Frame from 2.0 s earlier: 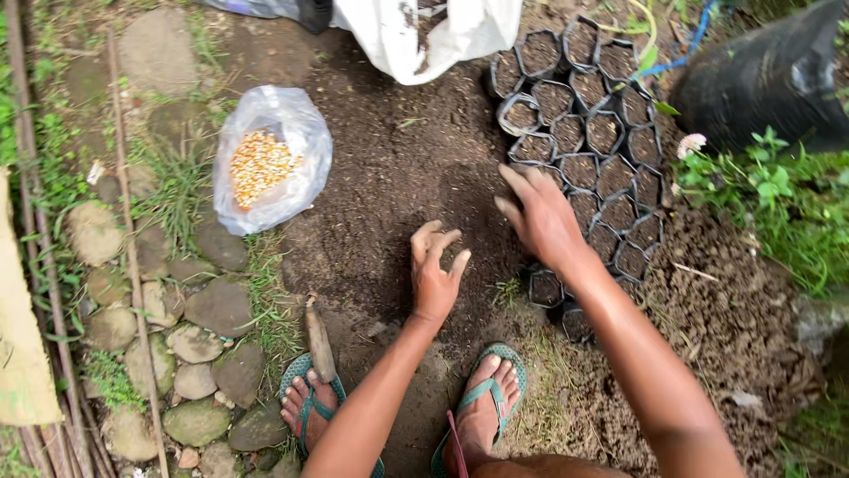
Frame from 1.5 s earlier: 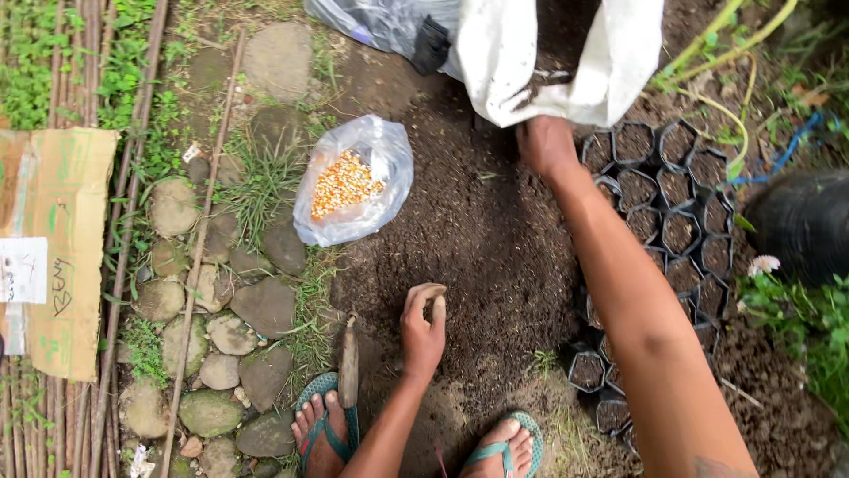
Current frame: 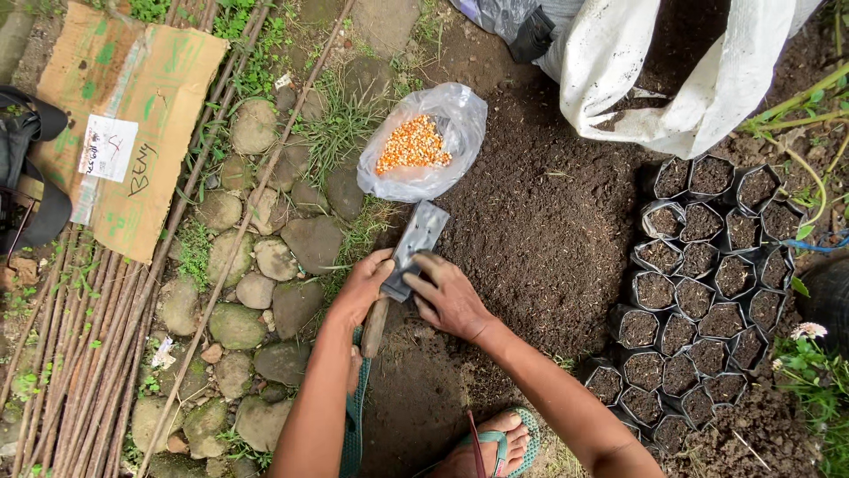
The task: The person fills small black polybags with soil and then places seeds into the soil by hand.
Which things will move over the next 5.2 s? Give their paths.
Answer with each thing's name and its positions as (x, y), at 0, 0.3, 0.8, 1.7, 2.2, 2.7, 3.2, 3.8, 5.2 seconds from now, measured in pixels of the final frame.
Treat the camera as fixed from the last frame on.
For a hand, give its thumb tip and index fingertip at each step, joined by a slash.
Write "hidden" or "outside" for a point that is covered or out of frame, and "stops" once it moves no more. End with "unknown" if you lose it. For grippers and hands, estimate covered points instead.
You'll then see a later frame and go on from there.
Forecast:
stack of flat black polybags: (414, 250) (413, 238) (397, 231) (383, 232) (383, 242) stops
single small black polybag: hidden hidden (429, 217) (447, 200) (515, 223) (581, 234) (539, 220) (525, 251) (520, 269)
left hand: (393, 265)/(397, 252) (399, 250)/(398, 234) (377, 242)/(375, 227) (407, 241)/(367, 206) (527, 244)/(495, 197) (542, 255)/(552, 246) (529, 248)/(525, 247) (478, 206)/(515, 210) (525, 222)/(519, 245)
right hand: (417, 295)/(404, 274) (420, 240)/(444, 206) (423, 235)/(431, 191) (464, 181)/(463, 176) (544, 205)/(546, 224) (589, 211)/(586, 235) (562, 210)/(590, 179) (561, 217)/(571, 218) (553, 244)/(553, 253)

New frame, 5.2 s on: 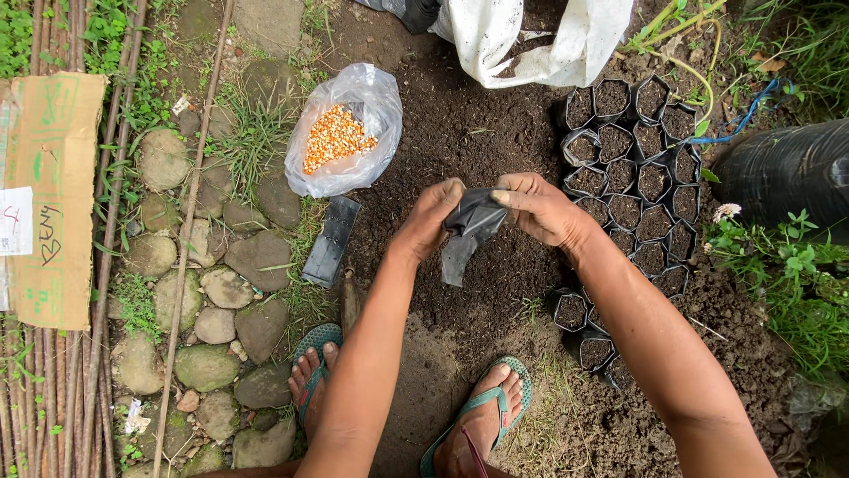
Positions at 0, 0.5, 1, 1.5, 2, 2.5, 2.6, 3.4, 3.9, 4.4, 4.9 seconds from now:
single small black polybag: (468, 230) (473, 230) (481, 235) (479, 236) (473, 234) (478, 243) (482, 245) (495, 249) (503, 243) (493, 245) (496, 244)
left hand: (461, 184)/(463, 208) (463, 184)/(472, 192) (472, 194)/(473, 205) (466, 195)/(485, 207) (464, 197)/(477, 208) (476, 202)/(488, 215) (481, 216)/(493, 230) (489, 205)/(494, 232) (504, 248)/(496, 231) (493, 216)/(492, 211) (493, 218)/(486, 195)
right hand: (491, 197)/(493, 206) (497, 211)/(489, 217) (502, 233)/(493, 231) (494, 220)/(478, 228) (485, 245)/(475, 243) (491, 261)/(487, 254) (497, 256)/(491, 250) (505, 237)/(505, 232) (517, 223)/(520, 214) (498, 224)/(509, 220) (511, 226)/(524, 215)

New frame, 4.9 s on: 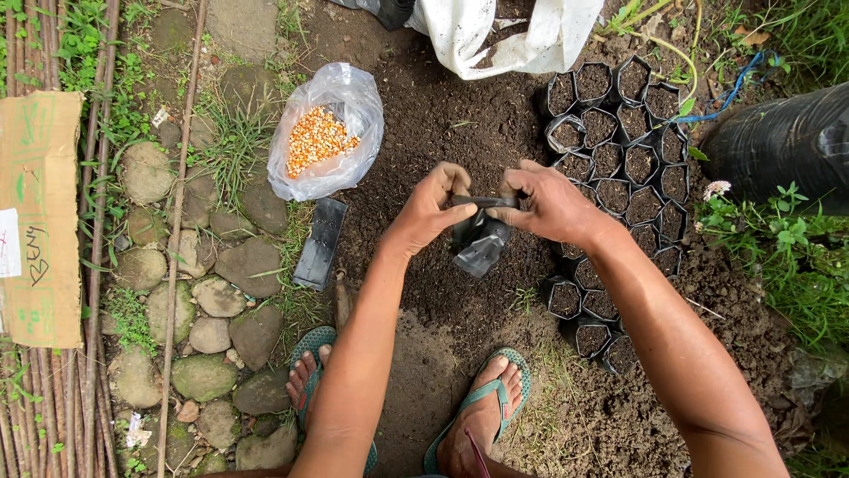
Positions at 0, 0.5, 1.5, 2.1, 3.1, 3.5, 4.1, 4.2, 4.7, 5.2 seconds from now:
single small black polybag: (480, 236) (473, 220) (488, 219) (476, 209) (473, 206) (478, 226) (464, 229) (473, 231) (469, 226) (487, 220)
left hand: (475, 210)/(467, 188) (471, 201)/(461, 190) (471, 200)/(462, 194) (462, 185)/(450, 199) (467, 191)/(464, 201) (471, 184)/(472, 202) (447, 195)/(448, 201) (466, 201)/(464, 214) (462, 198)/(459, 203) (475, 194)/(474, 205)
right hand: (495, 217)/(507, 205) (498, 195)/(505, 190) (498, 195)/(499, 179) (506, 177)/(514, 176) (498, 184)/(510, 187) (487, 199)/(497, 190) (487, 209)/(490, 202) (494, 202)/(506, 200) (494, 223)/(486, 200) (504, 204)/(510, 185)

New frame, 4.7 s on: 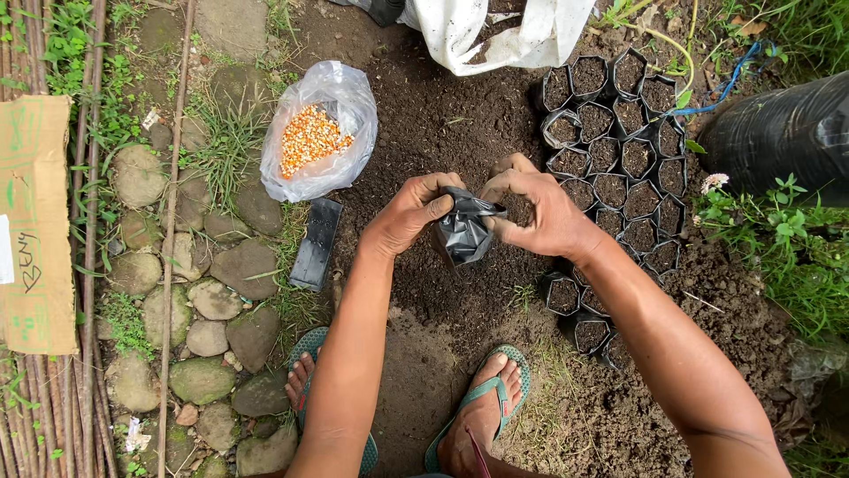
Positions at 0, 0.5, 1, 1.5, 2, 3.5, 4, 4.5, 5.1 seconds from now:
single small black polybag: (466, 226) (484, 219) (488, 222) (482, 212) (488, 213) (487, 220) (491, 203) (486, 205) (486, 223)
left hand: (459, 198)/(455, 203) (471, 193)/(470, 204) (478, 192)/(484, 205) (472, 173)/(475, 197) (480, 182)/(473, 202) (485, 177)/(485, 189) (463, 167)/(482, 184) (475, 164)/(474, 190) (474, 168)/(480, 192)
right hand: (492, 222)/(483, 199) (501, 202)/(506, 183) (505, 195)/(511, 193) (505, 189)/(507, 189) (509, 192)/(509, 195) (502, 200)/(499, 185) (513, 186)/(508, 167) (510, 197)/(506, 178) (505, 192)/(490, 214)

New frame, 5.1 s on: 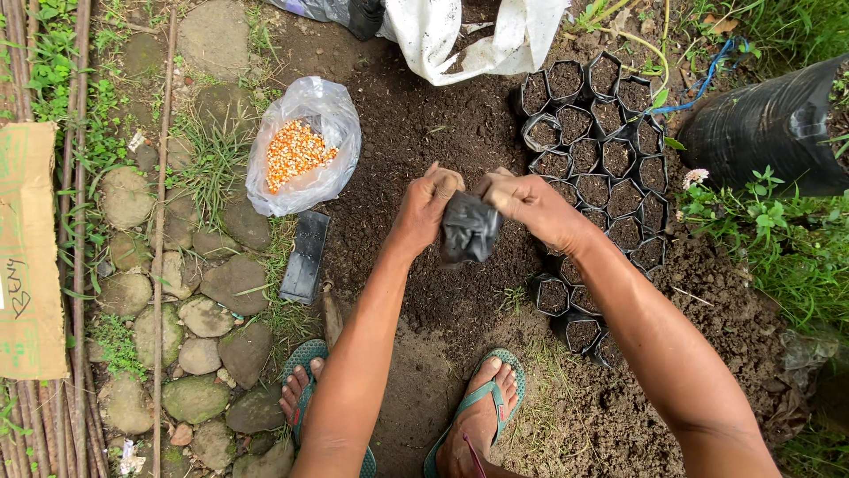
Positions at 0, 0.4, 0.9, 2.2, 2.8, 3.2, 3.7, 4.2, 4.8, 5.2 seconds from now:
single small black polybag: (468, 228) (478, 232) (478, 234) (481, 231) (478, 228) (477, 231) (476, 233) (483, 242) (476, 243) (472, 242)
left hand: (454, 175)/(462, 198) (483, 203)/(475, 207) (471, 214)/(468, 204) (471, 193)/(461, 215) (452, 186)/(472, 215) (471, 203)/(465, 225) (472, 200)/(475, 209) (466, 197)/(467, 223) (467, 202)/(473, 221) (456, 196)/(475, 217)
right hand: (483, 197)/(472, 219) (481, 217)/(475, 196) (493, 214)/(497, 213) (485, 224)/(482, 212) (489, 190)/(501, 208) (475, 195)/(493, 211) (472, 195)/(471, 194) (468, 205)/(480, 214) (470, 224)/(480, 234) (473, 221)/(481, 231)

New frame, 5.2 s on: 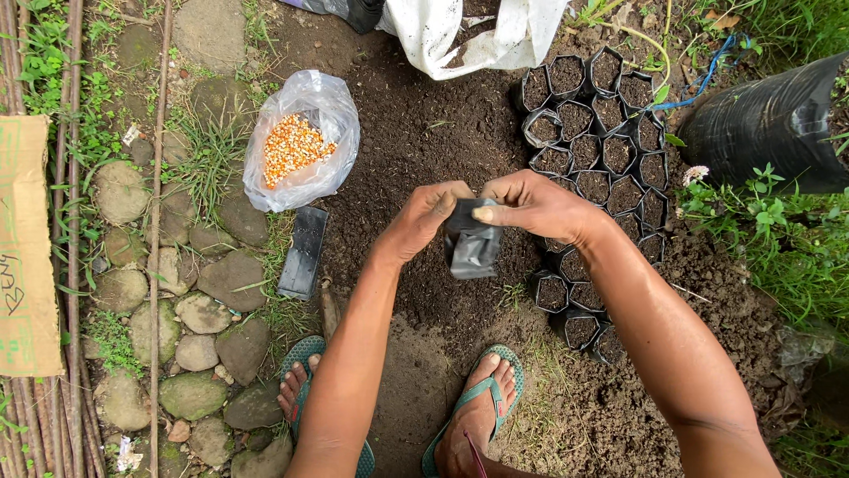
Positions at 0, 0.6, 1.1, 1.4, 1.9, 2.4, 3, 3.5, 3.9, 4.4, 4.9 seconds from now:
single small black polybag: (472, 238) (469, 242) (464, 243) (465, 246) (452, 237) (441, 190) (436, 217) (423, 225) (414, 202) (421, 222) (429, 217)
left hand: (457, 191)/(476, 213) (471, 208)/(464, 222) (459, 195)/(452, 222) (465, 203)/(460, 225) (438, 188)/(444, 214) (438, 206)/(413, 200) (413, 224)/(411, 215) (405, 216)/(403, 206) (367, 199)/(393, 186) (396, 200)/(416, 195) (405, 201)/(418, 190)
right hand: (474, 217)/(482, 227) (467, 226)/(485, 231) (467, 231)/(481, 242) (464, 216)/(486, 233) (464, 237)/(469, 237) (463, 223)/(460, 219) (438, 243)/(426, 214) (436, 253)/(436, 246) (423, 231)/(429, 228) (420, 256)/(413, 218) (426, 252)/(423, 222)

